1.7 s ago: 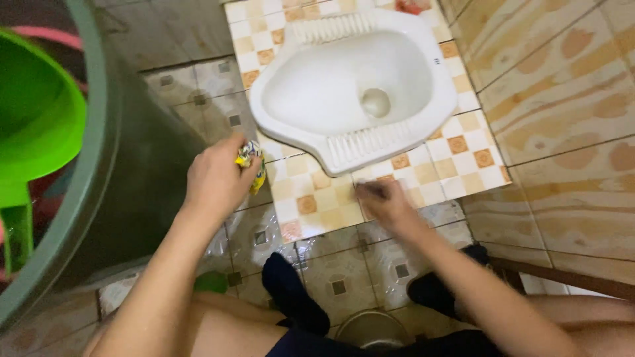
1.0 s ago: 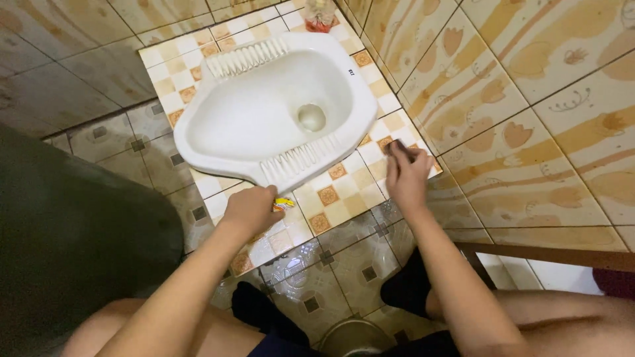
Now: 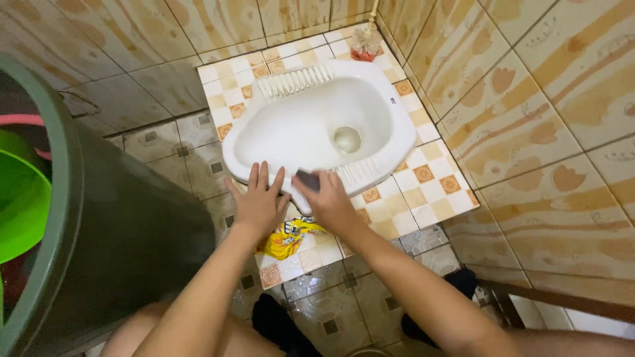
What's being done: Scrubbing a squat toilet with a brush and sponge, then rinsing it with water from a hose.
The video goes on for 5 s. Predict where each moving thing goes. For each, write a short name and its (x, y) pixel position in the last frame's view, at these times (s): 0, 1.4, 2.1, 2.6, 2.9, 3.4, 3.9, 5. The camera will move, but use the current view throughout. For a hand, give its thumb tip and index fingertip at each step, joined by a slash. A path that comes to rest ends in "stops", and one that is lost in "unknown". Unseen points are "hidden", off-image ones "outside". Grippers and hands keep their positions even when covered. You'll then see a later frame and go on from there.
dark hand scrub brush: (310, 181) (446, 158) (400, 84) (407, 93) (436, 139) (389, 70) (437, 135) (404, 196)
left hand: (289, 193)/(284, 172) (346, 205)/(341, 164) (346, 205)/(349, 161) (347, 202)/(345, 165) (348, 203)/(346, 165) (347, 203)/(349, 165) (348, 203)/(347, 165) (351, 203)/(341, 165)
right hand: (307, 193)/(290, 179) (436, 170)/(442, 148) (407, 102)/(397, 85) (413, 107)/(404, 95) (442, 161)/(434, 145) (396, 82)/(385, 70) (443, 153)/(435, 138) (413, 200)/(410, 189)

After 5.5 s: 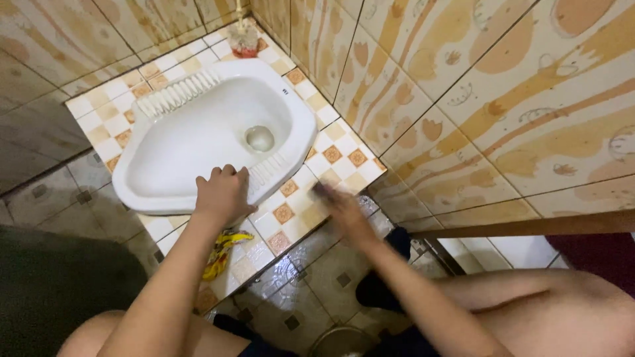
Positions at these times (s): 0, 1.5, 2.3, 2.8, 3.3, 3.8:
dark hand scrub brush: (323, 193) (306, 177) (220, 193) (230, 181) (233, 204) (221, 203)
left hand: (252, 211)/(244, 175) (239, 217)/(234, 180) (194, 227)/(190, 198) (185, 226)/(194, 196) (177, 227)/(189, 213) (185, 225)/(196, 213)
right hand: (324, 205)/(315, 194) (315, 196)/(303, 184) (220, 207)/(211, 193) (227, 194)/(220, 178) (233, 214)/(222, 206) (216, 217)/(206, 204)

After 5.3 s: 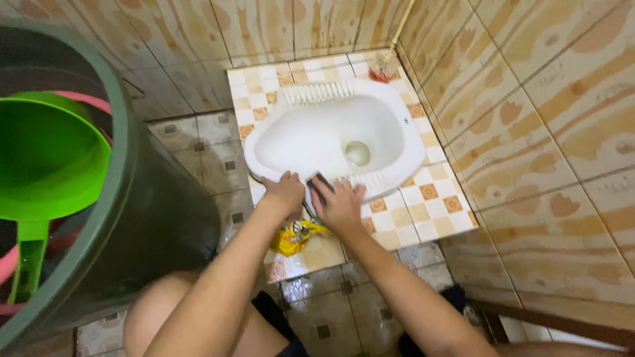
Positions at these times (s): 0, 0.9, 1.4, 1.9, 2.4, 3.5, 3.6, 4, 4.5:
dark hand scrub brush: (320, 185) (341, 201) (344, 203) (346, 198) (355, 198) (359, 191) (354, 180) (364, 196) (368, 197)
left hand: (292, 212)/(300, 198) (314, 198)/(308, 179) (315, 199)/(309, 180) (318, 207)/(314, 185) (324, 234)/(330, 198) (328, 235)/(330, 199) stops
right hand: (312, 193)/(313, 180) (332, 208)/(332, 195) (336, 210)/(337, 197) (339, 206)/(339, 195) (348, 206)/(348, 195) (351, 198)/(351, 187) (347, 183)/(349, 173) (357, 202)/(357, 190) (360, 203)/(360, 192)

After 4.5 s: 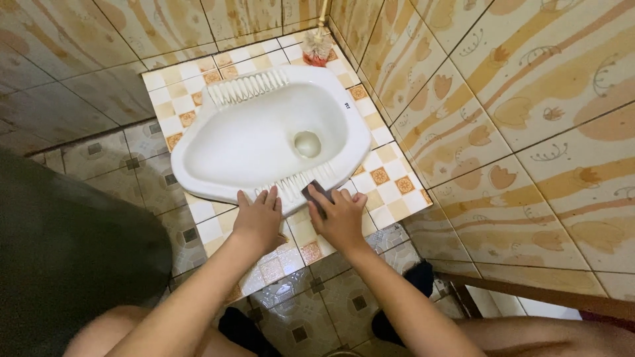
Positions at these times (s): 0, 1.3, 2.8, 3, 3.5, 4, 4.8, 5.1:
dark hand scrub brush: (316, 195) (360, 165) (362, 178) (375, 163) (368, 199) (322, 230) (342, 215) (288, 231)
yellow soap packet: (282, 239) (282, 239) (282, 239) (282, 239) (282, 239) (282, 239) (282, 239) (250, 259)
left hand: (282, 243)/(278, 203) (255, 224)/(263, 204) (282, 217)/(279, 187) (279, 219)/(279, 186) (281, 218)/(282, 185) (276, 222)/(284, 193) (258, 239)/(245, 220) (257, 257)/(246, 229)
right hand: (309, 203)/(308, 191) (352, 170)/(356, 157) (359, 180)/(360, 178) (371, 167)/(378, 158) (358, 208)/(359, 201) (328, 249)/(326, 240) (333, 219)/(337, 210) (281, 232)/(282, 222)

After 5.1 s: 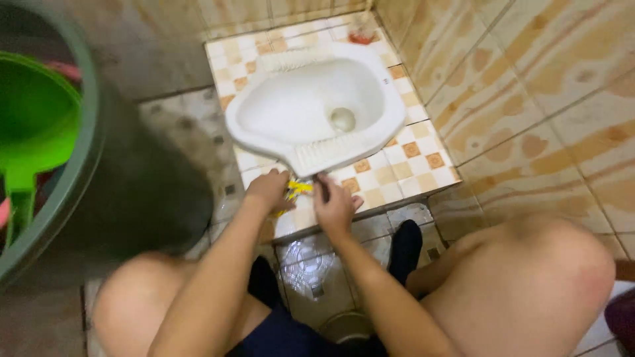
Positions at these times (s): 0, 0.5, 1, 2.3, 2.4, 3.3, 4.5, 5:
dark hand scrub brush: (322, 185) (307, 163) (248, 184) (318, 141) (322, 142) (318, 147) (321, 138) (303, 123)
yellow soap packet: (291, 195) (291, 202) (282, 220) (298, 213) (300, 216) (302, 195) (295, 202) (284, 196)
left hand: (292, 206)/(284, 182) (293, 215)/(281, 199) (227, 238)/(220, 220) (304, 201)/(294, 182) (302, 199)/(297, 188) (309, 140)/(312, 165) (306, 155)/(311, 171) (271, 144)/(257, 125)
right hand: (316, 185)/(318, 177) (309, 168)/(310, 155) (252, 199)/(251, 191) (310, 125)/(303, 127) (320, 121)/(311, 125) (325, 124)/(306, 130) (319, 120)/(305, 136) (301, 101)/(293, 121)

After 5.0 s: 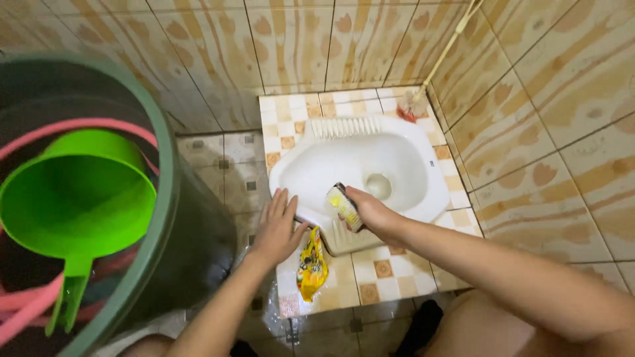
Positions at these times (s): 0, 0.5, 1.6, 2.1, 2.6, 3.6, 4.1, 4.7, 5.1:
dark hand scrub brush: (344, 207) (275, 124) (274, 113) (276, 111) (323, 99) (351, 98) (350, 103) (311, 120) (366, 116)
left hand: (309, 222)/(296, 198) (305, 213)/(294, 195) (305, 208)/(295, 198) (308, 189)/(279, 158) (311, 152)/(295, 143) (311, 153)/(296, 144) (311, 152)/(296, 143) (311, 155)/(297, 141) (305, 159)/(289, 150)
right hand: (347, 187)/(334, 202) (269, 130)/(269, 121) (275, 122)/(276, 113) (273, 117)/(276, 116) (323, 106)/(325, 102) (348, 106)/(352, 105) (349, 109)/(350, 98) (308, 129)/(302, 115) (361, 121)/(363, 106)

